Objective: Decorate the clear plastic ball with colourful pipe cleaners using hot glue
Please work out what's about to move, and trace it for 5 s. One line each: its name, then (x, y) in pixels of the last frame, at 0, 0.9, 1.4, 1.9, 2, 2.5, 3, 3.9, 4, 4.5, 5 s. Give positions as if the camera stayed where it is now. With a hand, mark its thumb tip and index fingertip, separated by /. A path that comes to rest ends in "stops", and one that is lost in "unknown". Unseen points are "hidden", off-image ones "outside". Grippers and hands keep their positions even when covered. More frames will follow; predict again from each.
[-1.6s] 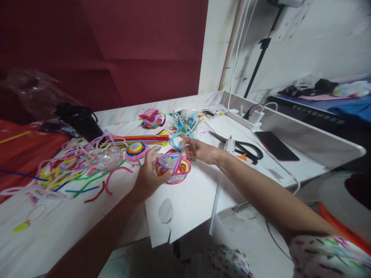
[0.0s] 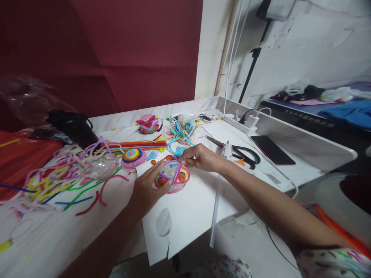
left hand: (167, 179)/(167, 162) (170, 180)/(168, 163) (168, 180)/(165, 163) (169, 179)/(167, 162) (169, 179)/(168, 162) (170, 178)/(168, 163) (163, 171)/(166, 164) (165, 175)/(168, 166) stops
right hand: (179, 164)/(176, 167) (183, 168)/(180, 156) (182, 165)/(181, 154) (180, 175)/(180, 167) (179, 181)/(179, 176) (182, 182)/(180, 175) (182, 183)/(176, 181) (187, 183)/(182, 182) (187, 182)/(184, 181) (187, 178)/(188, 179) (202, 172)/(202, 171)

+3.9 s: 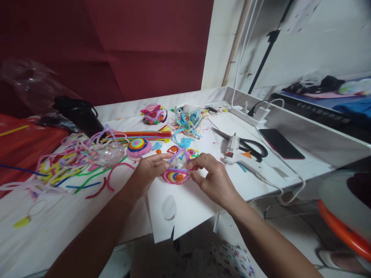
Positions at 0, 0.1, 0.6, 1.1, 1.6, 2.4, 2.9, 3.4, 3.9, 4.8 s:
clear plastic ball decorated with rainbow coils and a purple pipe cleaner triangle: (177, 166) (177, 166) (179, 165) (178, 162) (174, 154) (173, 155) (172, 155) (174, 155) stops
white hot glue gun: (235, 153) (235, 153) (235, 153) (235, 153) (236, 150) (264, 141) (233, 192) (228, 189) (231, 188) (214, 189)
left hand: (171, 164)/(173, 155) (172, 165)/(173, 156) (171, 163)/(172, 155) (173, 165)/(170, 154) (168, 162)/(161, 149) (164, 161)/(161, 151) (165, 161)/(160, 151) (165, 163)/(161, 152) (166, 167)/(163, 155) (167, 170)/(168, 157)
right hand: (193, 172)/(188, 170) (193, 171)/(189, 170) (193, 167)/(194, 168) (209, 161)/(208, 160) (252, 160)/(245, 159) (258, 159)/(256, 155) (224, 203)/(213, 197) (221, 202)/(214, 199) (227, 202)/(221, 204) (223, 199)/(224, 205)

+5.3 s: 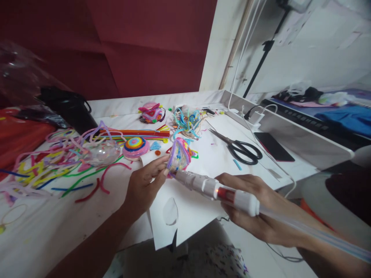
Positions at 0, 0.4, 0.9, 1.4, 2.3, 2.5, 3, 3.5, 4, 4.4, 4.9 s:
white hot glue gun: (219, 192) (226, 191) (231, 189) (236, 184) (226, 153) (223, 153) (226, 154) stops
left hand: (168, 170)/(169, 156) (168, 169)/(168, 156) (167, 168)/(167, 155) stops
right hand: (227, 204)/(230, 206) (233, 201)/(237, 206) (237, 198)/(237, 204) (237, 197)/(237, 199) (232, 161)/(227, 153) (230, 160)/(226, 157) (183, 166)/(184, 172) (181, 165)/(181, 170) (181, 166)/(181, 173) (180, 167)/(181, 177) (183, 166)/(183, 168)

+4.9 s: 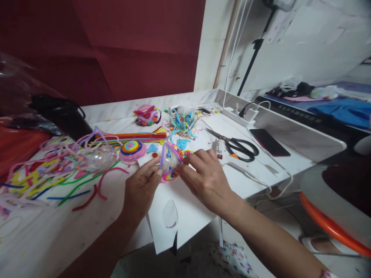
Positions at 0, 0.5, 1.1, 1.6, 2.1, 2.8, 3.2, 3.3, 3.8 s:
left hand: (164, 170)/(160, 158) (163, 170)/(161, 158) (163, 171)/(161, 161) (167, 173)/(162, 164) (165, 174)/(154, 162) (166, 173)/(148, 161) (165, 173)/(145, 160) stops
right hand: (180, 168)/(180, 170) (176, 166)/(180, 173) (172, 165)/(177, 175) (170, 165)/(176, 174) (177, 168)/(177, 170) (184, 174)/(174, 169) (185, 170)/(180, 167) (185, 167)/(182, 166) (183, 165)/(188, 158)

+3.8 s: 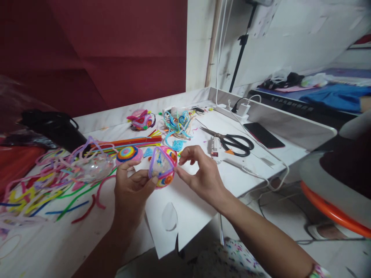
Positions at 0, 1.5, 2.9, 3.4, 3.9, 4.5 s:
clear plastic ball decorated with rainbow coils and a purple pipe cleaner triangle: (163, 167) (173, 174) (174, 173) (169, 165) (176, 166) (176, 165)
left hand: (160, 178)/(138, 164) (165, 180)/(152, 161) (160, 176)/(152, 160) (169, 175)/(153, 158) (172, 172)/(159, 155) (172, 172)/(160, 154)
right hand: (177, 167)/(181, 160) (184, 181)/(180, 148) (184, 182)/(185, 148) (176, 176)/(188, 142) (182, 178)/(193, 146) (182, 176)/(193, 148)

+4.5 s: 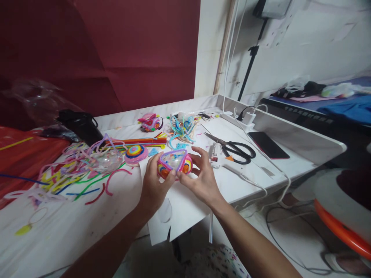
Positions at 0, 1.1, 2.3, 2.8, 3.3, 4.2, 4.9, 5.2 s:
clear plastic ball decorated with rainbow coils and a purple pipe cleaner triangle: (174, 164) (174, 170) (177, 180) (176, 180) (174, 176) (175, 176) (177, 172) (178, 172)
left hand: (171, 170)/(162, 154) (169, 177)/(163, 159) (171, 190)/(167, 161) (171, 189)/(163, 157) (170, 185)/(154, 158) (166, 180)/(152, 156) (170, 177)/(156, 155) (171, 176)/(159, 157)
right hand: (178, 174)/(191, 150) (184, 160)/(188, 162) (188, 174)/(192, 177) (188, 175)/(193, 179) (189, 174)/(192, 177) (192, 171)/(191, 172) stops

